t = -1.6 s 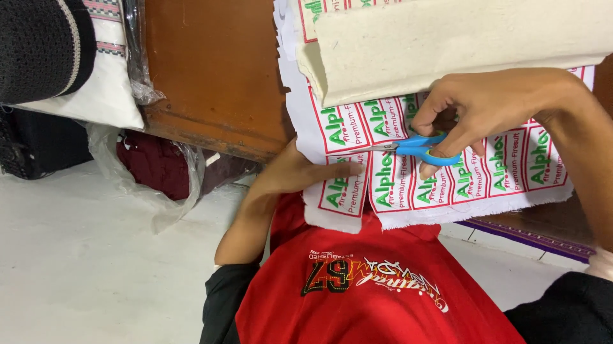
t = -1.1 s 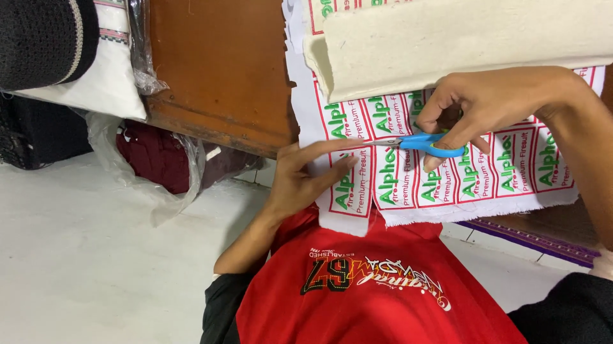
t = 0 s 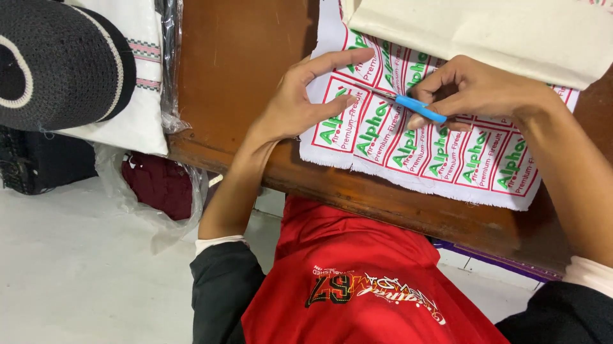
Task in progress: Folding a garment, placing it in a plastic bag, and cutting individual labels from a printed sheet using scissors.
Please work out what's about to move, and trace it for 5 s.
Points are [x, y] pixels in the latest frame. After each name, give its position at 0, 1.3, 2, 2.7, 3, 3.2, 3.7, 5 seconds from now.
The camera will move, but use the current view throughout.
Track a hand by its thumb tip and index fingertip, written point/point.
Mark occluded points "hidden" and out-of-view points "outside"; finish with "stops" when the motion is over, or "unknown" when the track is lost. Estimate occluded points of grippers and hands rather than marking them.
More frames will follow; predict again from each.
blue-handled scissors: [400, 100] [388, 106] [380, 105] [372, 106] [373, 106] [376, 109] [367, 108] [390, 116]
single Alpha fabric label: [338, 118] [338, 126] [340, 128] [337, 133] [334, 139] [332, 141] [326, 146] [320, 150]
left hand: [355, 100]/[365, 55] [359, 110]/[371, 65] [358, 111]/[371, 68] [360, 118]/[373, 74] [358, 125]/[372, 75] [356, 129]/[371, 72] [354, 142]/[374, 71] [346, 147]/[369, 74]
right hand: [410, 129]/[439, 128] [396, 130]/[432, 126] [386, 130]/[421, 127] [378, 131]/[413, 126] [380, 128]/[419, 123] [381, 135]/[409, 134] [377, 127]/[414, 122] [405, 137]/[430, 139]

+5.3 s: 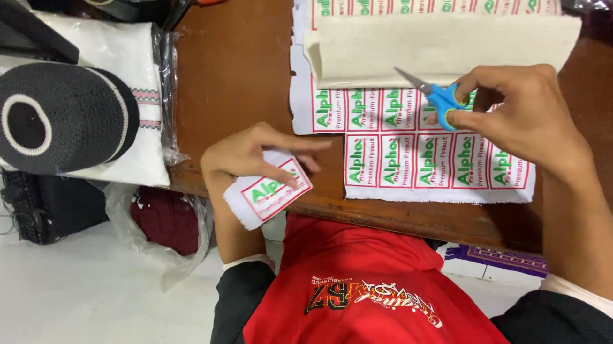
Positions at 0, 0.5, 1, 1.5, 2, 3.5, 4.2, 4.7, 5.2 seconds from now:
blue-handled scissors: [436, 96] [550, 85] [548, 100] outside outside outside [472, 46] [467, 58] [505, 57]
fabric sheet of Alpha labels: [426, 72] [439, 70] [444, 88] [508, 130] [505, 118] outside [551, 2] stops
single Alpha fabric label: [271, 190] [292, 129] [366, 181] [381, 309] [343, 141] outside [404, 48] [398, 51] [400, 22]
left hand: [296, 184]/[325, 142] [323, 96]/[296, 95] [401, 145]/[395, 136] [450, 310]/[445, 277] [372, 109]/[364, 90] outside [420, 29]/[411, 24] [399, 67]/[391, 13] [401, 27]/[399, 21]
right hand: [456, 111]/[465, 102] [541, 106]/[557, 113] [541, 124]/[569, 131] outside outside outside [459, 70]/[465, 68] [474, 74]/[492, 79] [483, 84]/[514, 78]

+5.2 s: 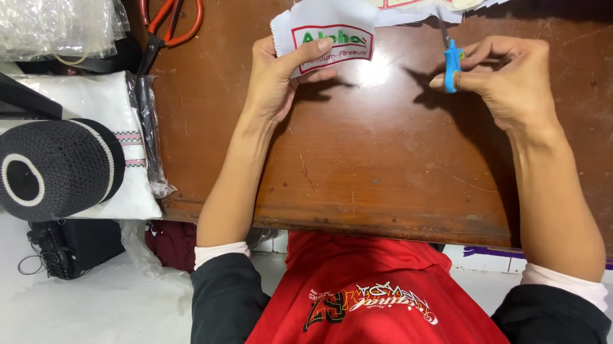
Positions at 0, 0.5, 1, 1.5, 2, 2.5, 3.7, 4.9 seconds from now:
blue-handled scissors: [450, 54] [452, 32] [453, 45] [428, 67] [392, 102] [404, 101] [412, 101] [396, 109]
single Alpha fabric label: [328, 40] [331, 38] [333, 41] [343, 51] [322, 48] [329, 28] [356, 107] [337, 57]
left hand: [328, 45]/[329, 38] [332, 43]/[321, 41] [337, 46]/[336, 38] [369, 65]/[358, 51] [356, 59]/[340, 42] [371, 33]/[369, 30] [372, 80]/[371, 79] [384, 69]/[374, 58]
right hand: [434, 84]/[463, 74] [446, 52]/[447, 36] [419, 66]/[415, 79] [403, 97]/[406, 97] [374, 133]/[374, 130] [380, 135]/[388, 133] [392, 133]/[391, 128] [380, 143]/[394, 141]

